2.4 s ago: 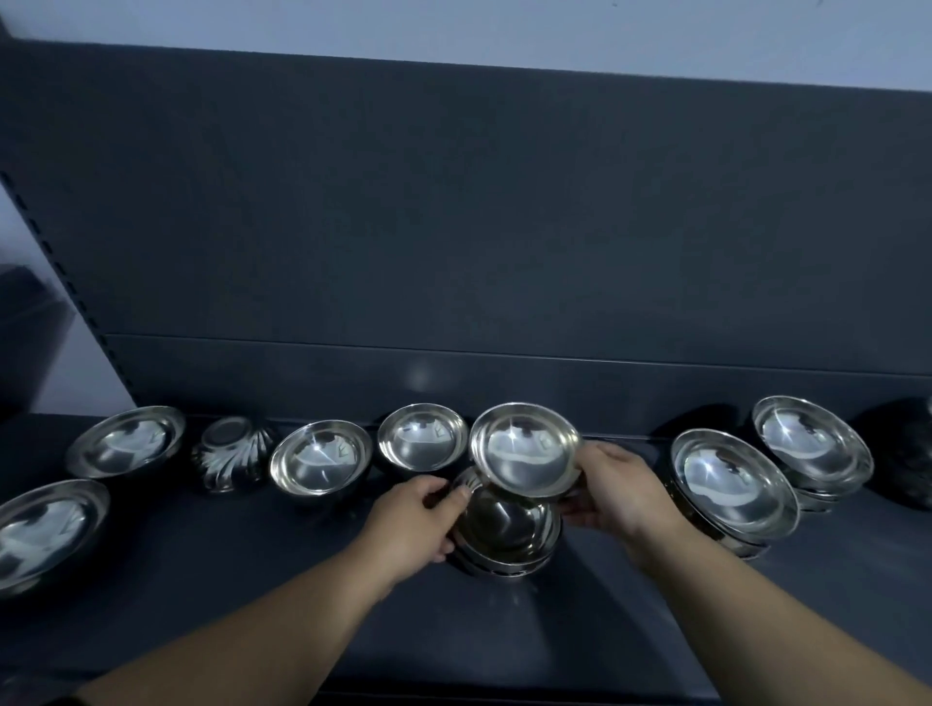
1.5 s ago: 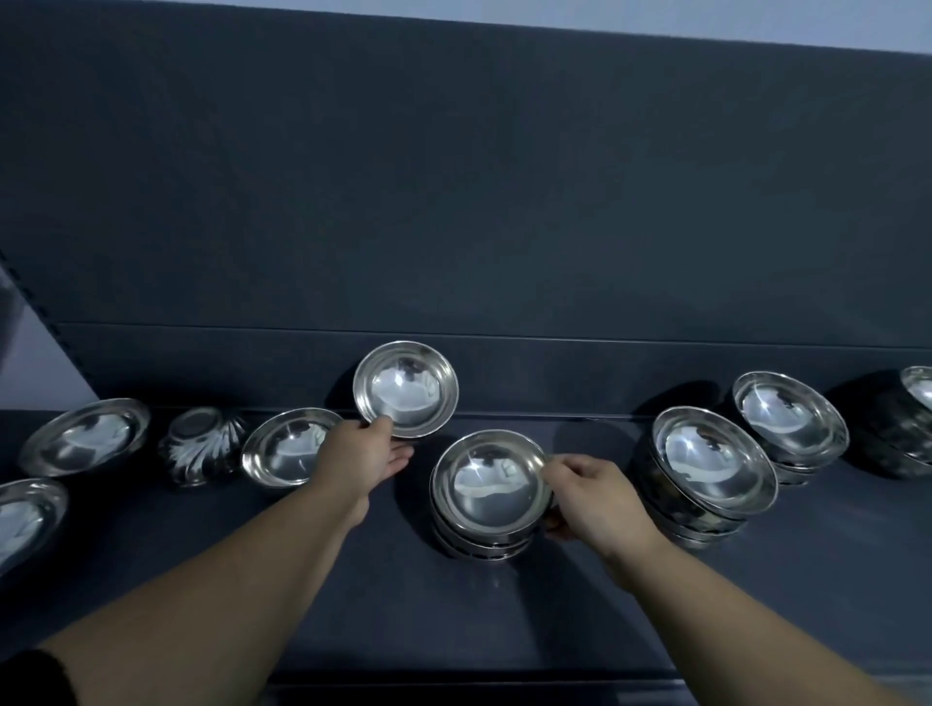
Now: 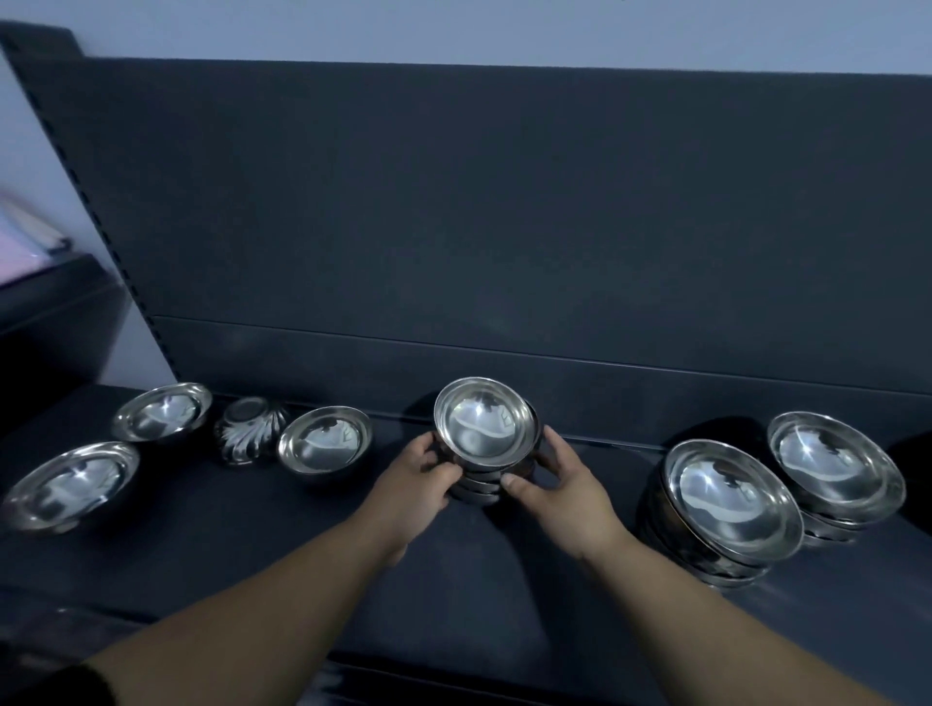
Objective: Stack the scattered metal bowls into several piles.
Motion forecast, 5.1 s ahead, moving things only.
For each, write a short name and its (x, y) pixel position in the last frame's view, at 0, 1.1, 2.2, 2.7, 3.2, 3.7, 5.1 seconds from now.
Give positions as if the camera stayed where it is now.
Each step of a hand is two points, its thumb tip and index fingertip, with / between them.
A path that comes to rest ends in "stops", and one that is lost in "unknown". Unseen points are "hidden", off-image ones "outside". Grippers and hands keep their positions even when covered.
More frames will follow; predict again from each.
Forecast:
stack of steel bowls: (484, 469) (459, 457) stops
small steel bowl: (484, 424) (463, 420) stops
steel bowl: (325, 441) (325, 441) (328, 443) (251, 442) (227, 485) stops
patterned steel bowl: (250, 429) (250, 429) (250, 429) (250, 429) (250, 429) (250, 429) (205, 364)
wide steel bowl: (70, 486) (70, 486) (177, 486) (220, 508) (204, 530) stops
left hand: (462, 468)/(448, 430) (175, 503)/(183, 451) (134, 489)/(152, 463) (182, 488)/(204, 471) (184, 484)/(197, 466) (149, 444)/(154, 430) (101, 430)/(117, 421)
right hand: (503, 481)/(543, 426) (273, 511)/(298, 478) (333, 468)/(368, 438) (285, 433)/(280, 427) (262, 460)/(269, 455) (237, 416)/(255, 411) (169, 351)/(228, 355)

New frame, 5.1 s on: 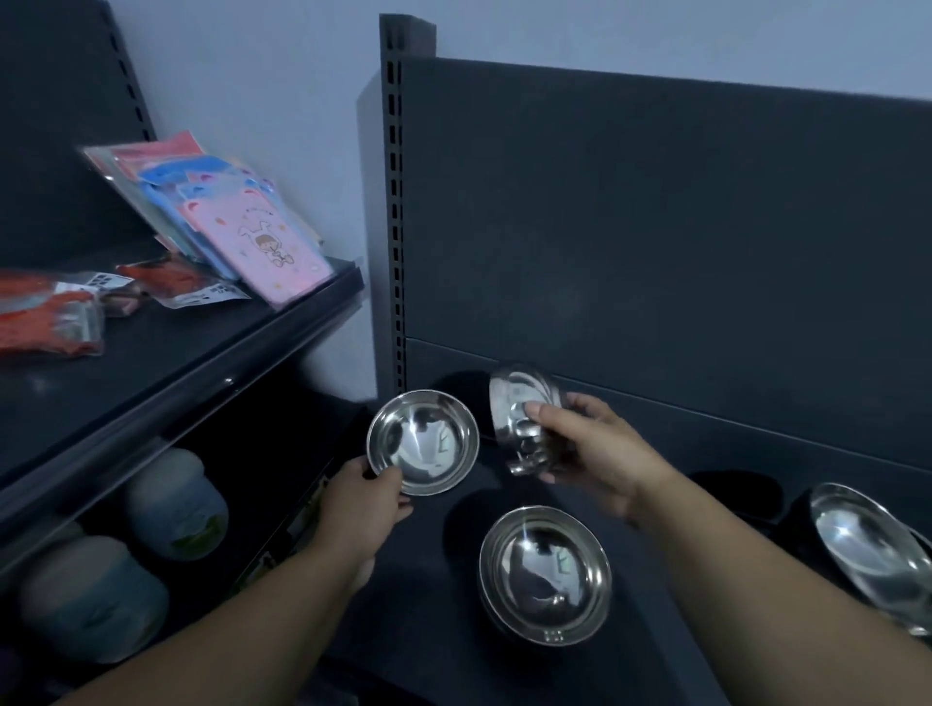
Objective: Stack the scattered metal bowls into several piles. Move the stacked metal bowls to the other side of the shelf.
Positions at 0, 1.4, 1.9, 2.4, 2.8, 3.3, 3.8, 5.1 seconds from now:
patterned steel bowl: (526, 419) (634, 482) (571, 549) (555, 555) (561, 569) outside hidden hidden
steel bowl: (422, 443) (534, 544) hidden hidden hidden hidden hidden hidden
left hand: (392, 471)/(402, 460) (503, 517)/(496, 495) (495, 507)/(508, 491) (491, 511)/(487, 500) (537, 581)/(523, 532) outside/(659, 628) unknown
right hand: (521, 410)/(535, 407) (701, 447)/(652, 468) (632, 493)/(620, 562) (617, 511)/(588, 522) (583, 576)/(587, 555) outside unknown

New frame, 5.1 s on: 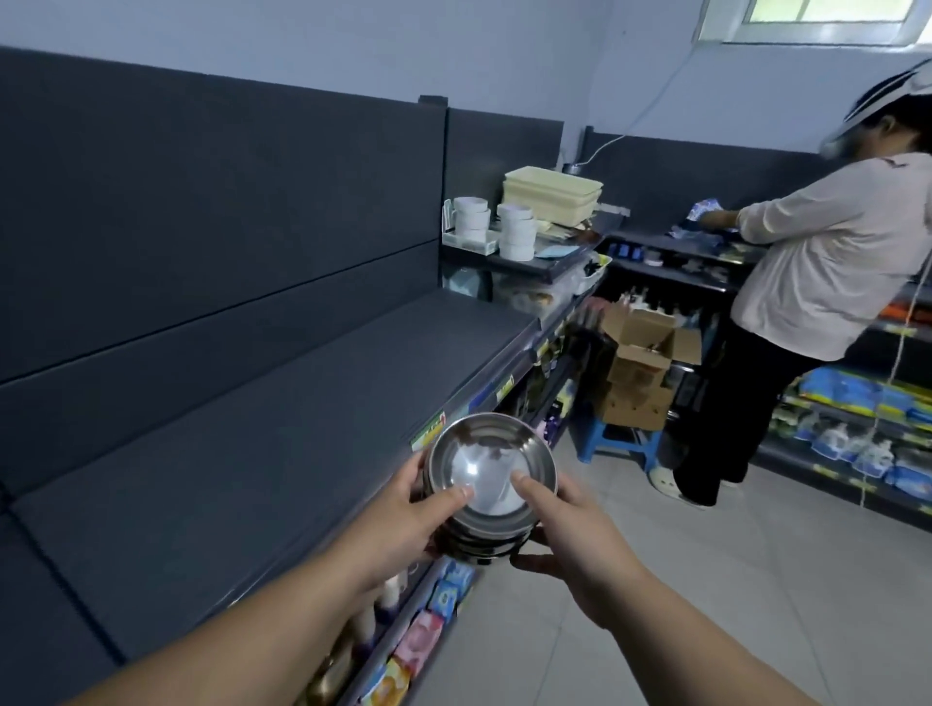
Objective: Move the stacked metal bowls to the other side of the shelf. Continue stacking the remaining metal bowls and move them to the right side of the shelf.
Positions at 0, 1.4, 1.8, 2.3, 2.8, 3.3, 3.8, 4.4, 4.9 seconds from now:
patterned steel bowl: (491, 475) (432, 287) (414, 283) stops
left hand: (468, 488)/(456, 449) (435, 276)/(416, 275) (423, 278)/(411, 276) (425, 288)/(398, 298) (373, 422)/(320, 421) outside unknown
right hand: (514, 470)/(509, 463) (447, 268)/(441, 276) (434, 269)/(426, 269) (446, 301)/(443, 294) (410, 394)/(384, 380) outside unknown

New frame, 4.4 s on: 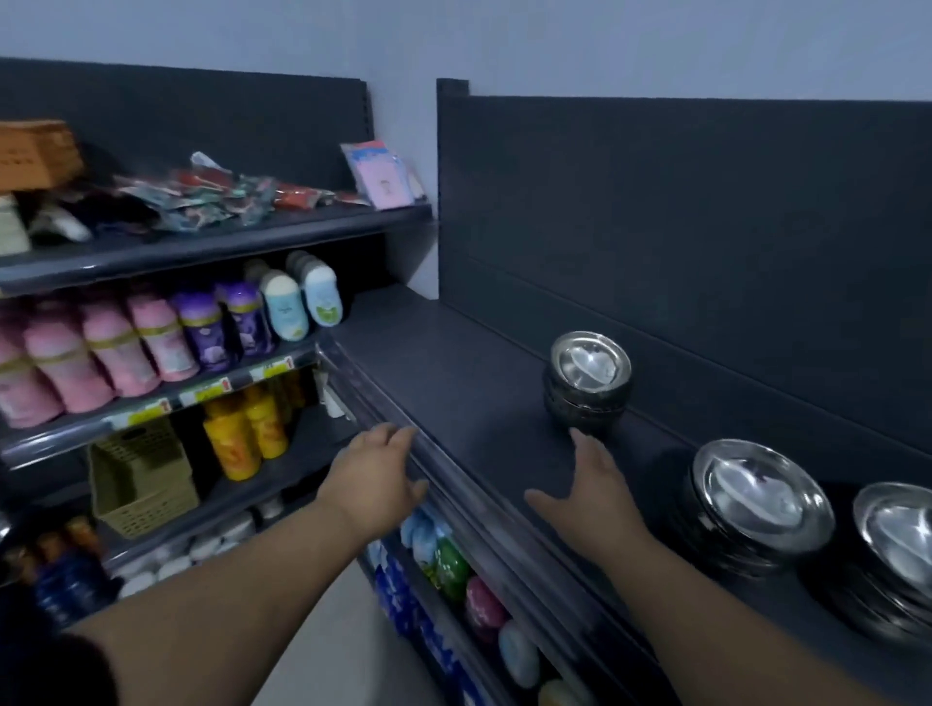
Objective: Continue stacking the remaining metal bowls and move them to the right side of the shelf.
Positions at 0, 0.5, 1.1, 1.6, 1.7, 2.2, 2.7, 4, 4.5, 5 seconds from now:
stack of steel bowls: (587, 393) (587, 393) (572, 399) (579, 423) (604, 452) hidden hidden hidden hidden hidden
small steel bowl: (590, 362) (590, 362) (583, 366) (593, 387) (618, 412) hidden hidden hidden hidden hidden
left hand: (431, 474)/(415, 417) (522, 394)/(505, 351) (567, 358)/(574, 362) (566, 374)/(587, 370) (587, 398)/(608, 391) unknown
right hand: (527, 489)/(575, 426) (555, 406)/(645, 379) (560, 373)/(628, 373) (553, 396)/(641, 401) (571, 425)/(667, 431) unknown

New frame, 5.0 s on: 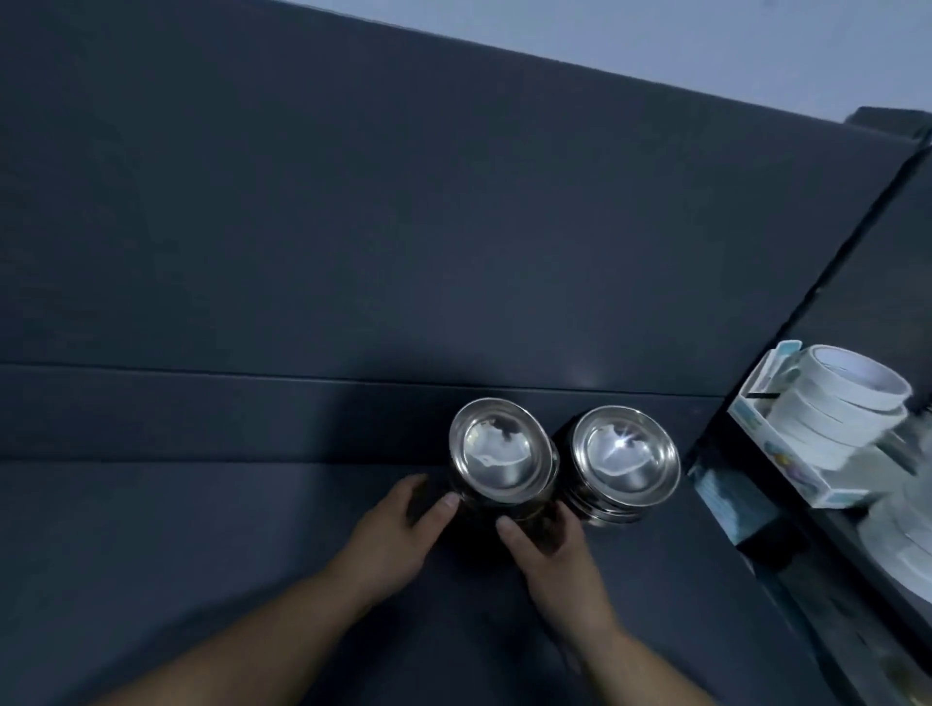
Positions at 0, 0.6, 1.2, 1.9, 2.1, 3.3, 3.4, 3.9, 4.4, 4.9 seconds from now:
left hand: (455, 497)/(429, 470) outside unknown
right hand: (490, 527)/(531, 501) outside unknown

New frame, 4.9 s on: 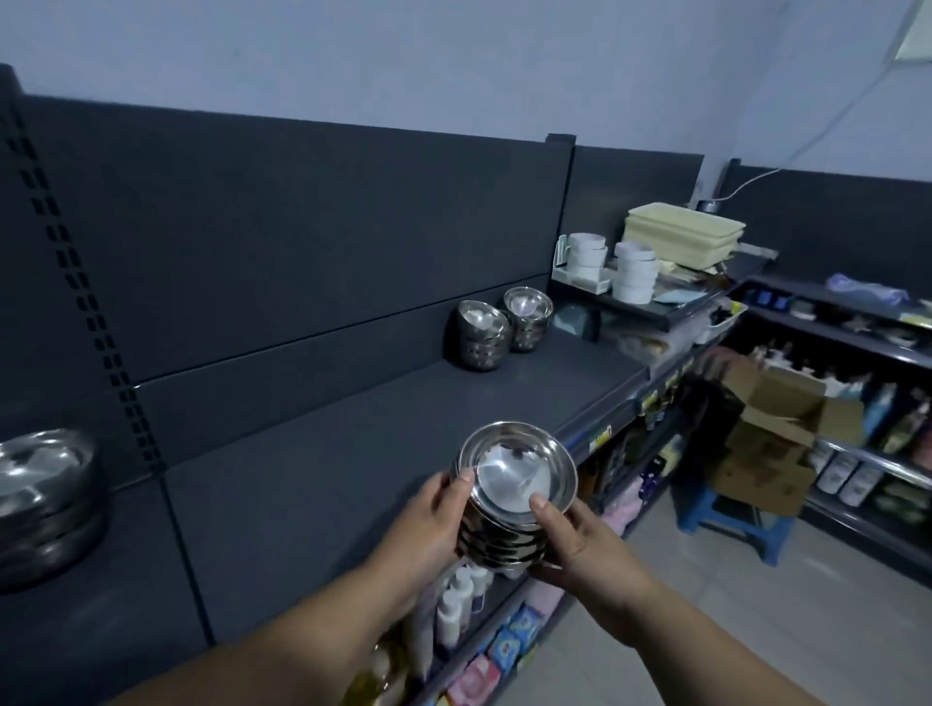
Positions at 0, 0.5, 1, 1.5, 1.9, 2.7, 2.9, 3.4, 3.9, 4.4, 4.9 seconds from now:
stack of steel bowls: (513, 489) (514, 367) (563, 332) (561, 323) (565, 324) hidden hidden hidden hidden hidden hidden
left hand: (471, 467)/(482, 483) (490, 350)/(484, 357) (549, 332)/(545, 334) (550, 330)/(537, 329) (542, 351)/(518, 350) outside outside outside outside outside outside
right hand: (530, 500)/(521, 489) (527, 361)/(522, 371) (576, 328)/(566, 333) (569, 323)/(560, 326) (574, 343)/(581, 357) outside outside outside outside outside outside

